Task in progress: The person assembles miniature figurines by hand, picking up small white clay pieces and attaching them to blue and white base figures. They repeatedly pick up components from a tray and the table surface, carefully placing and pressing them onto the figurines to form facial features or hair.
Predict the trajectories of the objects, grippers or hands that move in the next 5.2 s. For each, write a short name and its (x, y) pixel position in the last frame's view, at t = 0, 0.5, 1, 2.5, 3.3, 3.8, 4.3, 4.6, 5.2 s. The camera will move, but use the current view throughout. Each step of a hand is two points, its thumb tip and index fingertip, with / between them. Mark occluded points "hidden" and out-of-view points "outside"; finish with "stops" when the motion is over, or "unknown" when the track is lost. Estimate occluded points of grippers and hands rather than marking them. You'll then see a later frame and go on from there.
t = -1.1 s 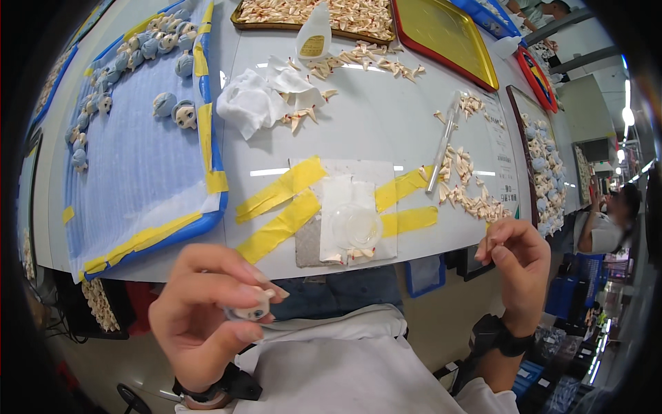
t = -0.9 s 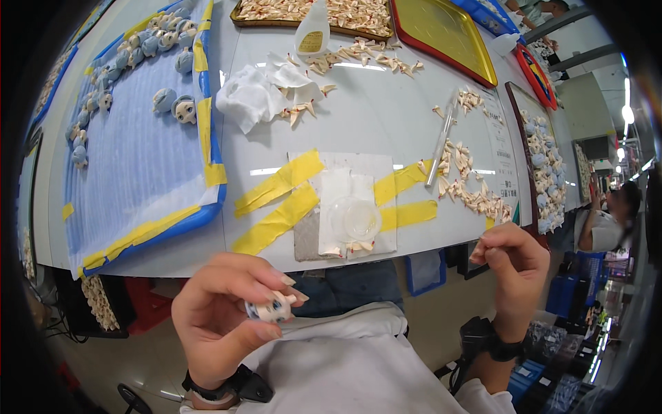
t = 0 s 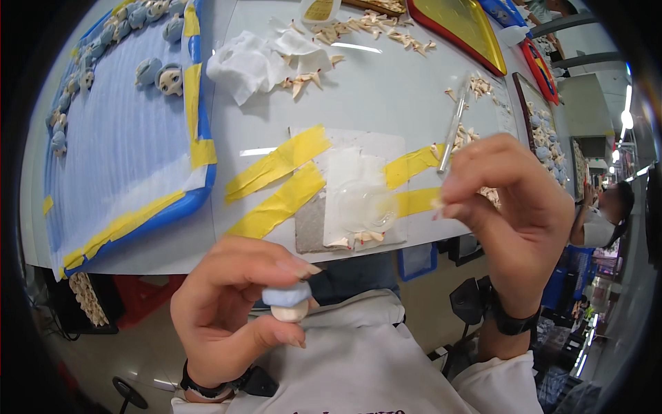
blue-haired doll head: (288, 300) (306, 280) (340, 302) (285, 295) (252, 290) (261, 299) (262, 294) stops
translucent white glue bottle: (321, 8) (321, 8) (321, 8) (321, 8) (478, 178) (472, 189) (468, 205) (480, 202) (414, 11)
small cream piece with red tip: (439, 207) (378, 209) (398, 322) hidden hidden hidden hidden hidden hidden
left hand: (298, 339)/(283, 269) (316, 317)/(294, 248) (355, 336)/(337, 271) (309, 305)/(284, 262) (300, 340)/(238, 265) (302, 344)/(250, 279) (292, 327)/(255, 275) (296, 320)/(261, 274) (283, 312)/(257, 273)
right hand: (445, 205)/(460, 196) (403, 200)/(396, 183) (388, 324)/(421, 306) (423, 84)/(434, 50) (497, 195)/(465, 136) (486, 202)/(474, 156) (460, 234)/(473, 175) (481, 217)/(489, 171) (416, 26)/outside

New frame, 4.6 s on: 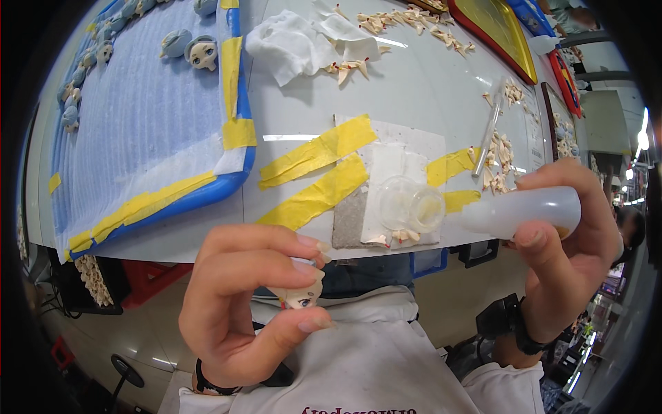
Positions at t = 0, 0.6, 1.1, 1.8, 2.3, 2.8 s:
blue-haired doll head: (299, 290) (295, 286) (250, 277) (293, 297) (305, 309) (296, 310)
translucent white glue bottle: (519, 213) (468, 13) outside stops
small cream piece with red tip: hidden hidden hidden hidden (446, 27) (508, 221)
left hand: (329, 319)/(299, 271) (315, 311)/(294, 269) (281, 303)/(251, 261) (315, 320)/(296, 287) (328, 341)/(309, 287) (347, 373)/(297, 288)
right hand: (525, 229)/(527, 182) (470, 29)/outside (400, 14)/outside (412, 34)/(409, 26) (464, 31)/(460, 22) (504, 222)/(520, 207)

